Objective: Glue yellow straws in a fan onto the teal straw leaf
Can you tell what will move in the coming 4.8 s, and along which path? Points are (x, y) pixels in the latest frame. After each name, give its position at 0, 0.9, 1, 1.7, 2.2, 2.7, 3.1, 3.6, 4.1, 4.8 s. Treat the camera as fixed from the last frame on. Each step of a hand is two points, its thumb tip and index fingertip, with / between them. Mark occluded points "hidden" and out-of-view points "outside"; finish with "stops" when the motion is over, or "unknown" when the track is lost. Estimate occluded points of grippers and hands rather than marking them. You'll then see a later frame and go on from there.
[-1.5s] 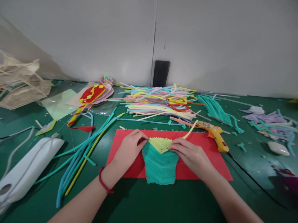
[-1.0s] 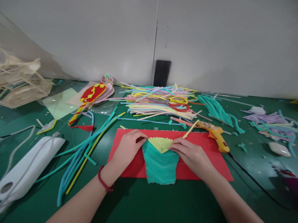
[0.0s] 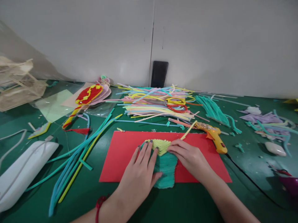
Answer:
left hand: (161, 170)/(157, 151) (159, 172)/(158, 150) (159, 171)/(158, 149) (160, 172)/(153, 148) (159, 172)/(152, 150) (162, 174)/(156, 151) (161, 176)/(162, 154) (161, 176)/(163, 154) stops
right hand: (173, 150)/(167, 152) (173, 150)/(166, 151) (172, 150)/(166, 151) (173, 150)/(167, 151) (173, 150)/(167, 151) (172, 150)/(167, 152) (172, 150)/(167, 152) (186, 141)/(180, 142) (188, 143)/(183, 145) (189, 143)/(180, 142)

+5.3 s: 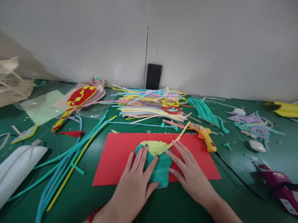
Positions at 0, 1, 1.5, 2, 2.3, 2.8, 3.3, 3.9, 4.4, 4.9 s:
left hand: (156, 177)/(159, 156) (156, 177)/(159, 156) (155, 177)/(159, 156) (155, 177)/(158, 156) (155, 177)/(159, 157) (155, 177)/(159, 157) (155, 177)/(159, 156) (159, 170)/(155, 147) (165, 183)/(167, 161) (160, 175)/(161, 155)

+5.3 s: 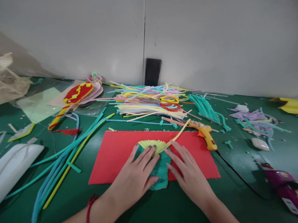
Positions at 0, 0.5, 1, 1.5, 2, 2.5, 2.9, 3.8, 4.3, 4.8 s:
teal straw leaf with yellow fan: (157, 164) (157, 164) (157, 164) (157, 164) (157, 164) (157, 164) (157, 164) (155, 166) (153, 165) (153, 151)
long pale yellow straw: (176, 138) (176, 138) (176, 138) (176, 138) (176, 138) (176, 138) (176, 138) (174, 138) (172, 137) (177, 127)
left hand: (158, 175)/(160, 155) (158, 175)/(160, 155) (158, 175)/(160, 155) (158, 175)/(160, 156) (158, 175)/(160, 156) (158, 177)/(159, 157) (141, 153)/(144, 148) (149, 141)/(147, 140) (151, 142)/(149, 141) (152, 128)/(148, 128)
right hand: (169, 164)/(164, 150) (170, 162)/(168, 148) (170, 162)/(168, 146) (170, 162)/(168, 147) (170, 162)/(168, 145) (166, 167)/(161, 149) (169, 159)/(166, 142) (172, 138)/(170, 143) (171, 136)/(171, 145) (173, 137)/(160, 138)

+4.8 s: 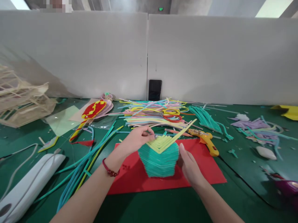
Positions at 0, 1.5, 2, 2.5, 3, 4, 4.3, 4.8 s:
teal straw leaf with yellow fan: (159, 156) (169, 155) (169, 154) (167, 152) (162, 153) (159, 156) (159, 156) (160, 153)
long pale yellow straw: (178, 136) (190, 133) (190, 133) (191, 133) (182, 136) (174, 139) (171, 140) (170, 142)
left hand: (157, 137)/(154, 138) (163, 136)/(160, 145) (159, 133)/(159, 140) (158, 134)/(156, 139) (156, 135)/(153, 139) (154, 136)/(152, 142) stops
right hand: (176, 145)/(165, 147) (176, 143)/(172, 142) (176, 142)/(172, 142) (179, 143)/(171, 150) (169, 146)/(167, 142) (158, 96)/(158, 101) (155, 99)/(157, 97) (153, 103)/(160, 103)

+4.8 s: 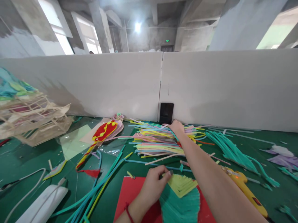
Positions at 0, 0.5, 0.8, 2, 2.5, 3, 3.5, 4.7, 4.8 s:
teal straw leaf with yellow fan: (181, 201) (181, 204) (181, 205) (178, 195) (176, 188) (176, 206) (176, 202) outside outside
long pale yellow straw: (194, 185) (193, 186) (198, 181) (198, 167) (190, 161) (194, 173) (194, 170) (219, 215) (219, 215)
yellow hot glue gun: (240, 181) (240, 181) (240, 181) (240, 181) (240, 181) (240, 181) (240, 181) (272, 177) (290, 178)
left hand: (171, 172)/(167, 180) (171, 172)/(168, 180) (171, 171)/(170, 179) (169, 165)/(166, 169) (166, 163)/(163, 165) (163, 172)/(163, 174) (166, 176)/(164, 170) (175, 193)/(179, 192) (176, 193)/(180, 192)

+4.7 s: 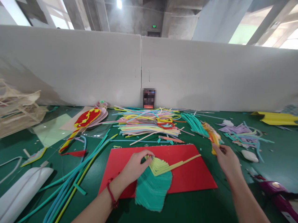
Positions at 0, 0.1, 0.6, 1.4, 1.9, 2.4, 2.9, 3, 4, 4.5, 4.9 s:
teal straw leaf with yellow fan: (154, 183) (154, 183) (154, 184) (153, 184) (154, 185) (152, 171) (146, 138) (145, 137) (145, 147) stops
long pale yellow straw: (179, 165) (179, 165) (179, 165) (177, 165) (178, 166) (167, 155) (160, 118) (164, 111) (171, 129) stops
yellow hot glue gun: (213, 137) (222, 136) (205, 142) stops
red and yellow scissors: (162, 122) (162, 122) (162, 122) (159, 121) (167, 111) (185, 149) (181, 150) (177, 152) (171, 155) stops
left hand: (151, 158)/(154, 157) (151, 158)/(155, 157) (152, 157)/(155, 157) (151, 159)/(155, 159) (151, 158)/(155, 158) (147, 150)/(149, 149) (135, 121)/(138, 120) (135, 117)/(137, 116) (140, 127)/(142, 126) stops
right hand: (213, 144)/(215, 147) (219, 144)/(219, 147) (210, 146)/(210, 148) (163, 124)/(156, 118) (170, 115)/(167, 104) (177, 140)/(176, 139) (180, 146)/(171, 143) (176, 148)/(169, 144) (168, 159)/(162, 148) (167, 160)/(162, 151) (166, 160)/(161, 149)

